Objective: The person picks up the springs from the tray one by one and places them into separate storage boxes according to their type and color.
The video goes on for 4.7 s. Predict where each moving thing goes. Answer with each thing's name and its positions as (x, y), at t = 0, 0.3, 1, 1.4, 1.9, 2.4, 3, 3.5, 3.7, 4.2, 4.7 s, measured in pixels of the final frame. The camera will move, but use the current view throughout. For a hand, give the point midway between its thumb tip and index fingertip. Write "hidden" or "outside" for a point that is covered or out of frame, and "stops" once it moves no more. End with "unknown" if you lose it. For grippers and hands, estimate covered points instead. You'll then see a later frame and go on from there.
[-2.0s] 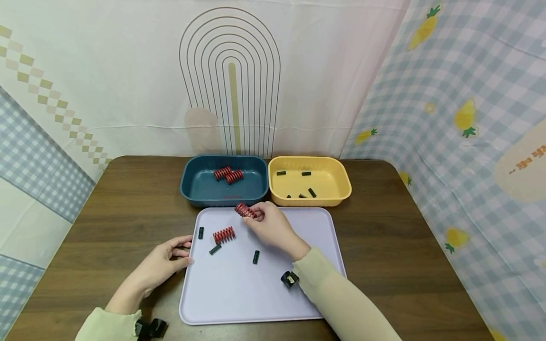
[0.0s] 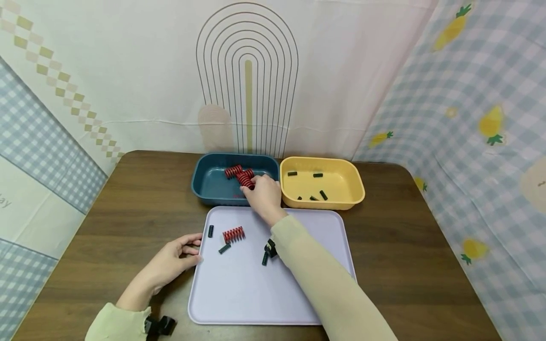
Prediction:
small dark green spring: (265, 259) (265, 259) (265, 259) (265, 259) (265, 259) (265, 259) (267, 256) (268, 254) (268, 254) (276, 236) (291, 212)
right hand: (248, 185) (249, 186) (253, 190) (257, 210) (261, 239) (265, 255) (267, 259) (267, 258) (268, 257) (276, 239) (291, 214)

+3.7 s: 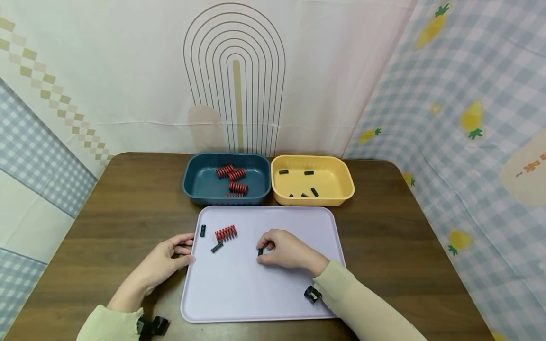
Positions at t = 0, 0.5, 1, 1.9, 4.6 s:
small dark green spring: (260, 252) (268, 233) (282, 210) (296, 187) (301, 195)
right hand: (260, 255) (268, 237) (282, 211) (295, 187) (229, 230)

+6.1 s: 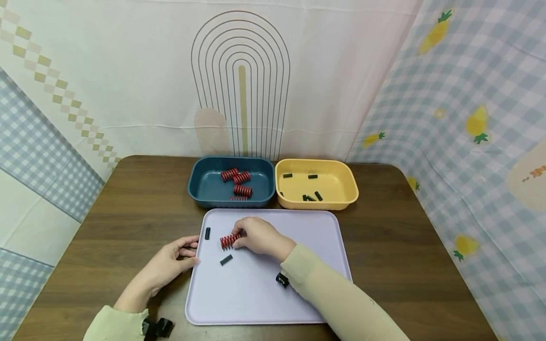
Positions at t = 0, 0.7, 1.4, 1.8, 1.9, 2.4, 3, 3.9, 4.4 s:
large red spring: (231, 241) (231, 240) (243, 197) (250, 184) (251, 185) (252, 187) (258, 188) (266, 189) (266, 189)
right hand: (235, 241) (235, 240) (245, 201) (252, 188) (254, 188) (255, 188) (255, 188) (246, 211) (233, 247)

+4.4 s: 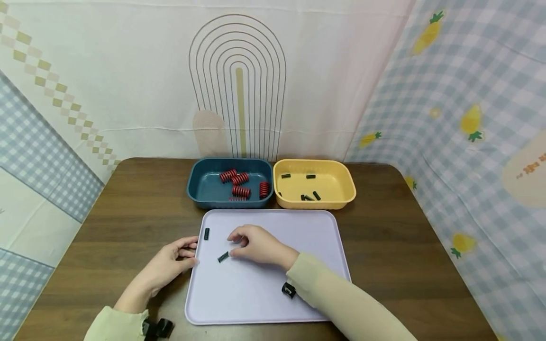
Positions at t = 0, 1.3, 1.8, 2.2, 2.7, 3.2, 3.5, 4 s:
small dark green spring: (224, 257) (225, 258) (244, 239) (273, 207) (311, 185) (326, 188) (326, 189) (316, 192)
right hand: (232, 246) (230, 259) (248, 239) (278, 209) (314, 187) (330, 187) (331, 186) (323, 183)

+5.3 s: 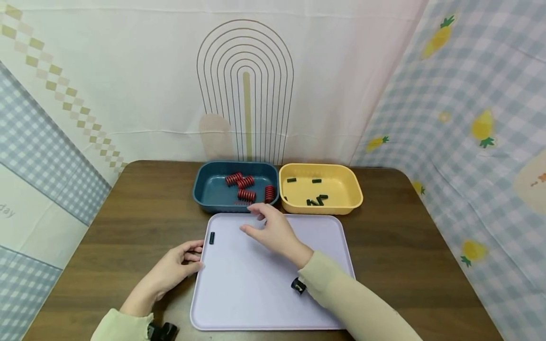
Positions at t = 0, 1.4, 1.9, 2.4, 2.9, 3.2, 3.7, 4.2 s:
small dark green spring: (212, 238) (212, 238) (213, 236) (223, 237) (248, 227) (272, 214) (297, 196) hidden
right hand: (247, 218) (216, 237) (214, 238) (223, 239) (249, 228) (272, 217) (296, 198) unknown

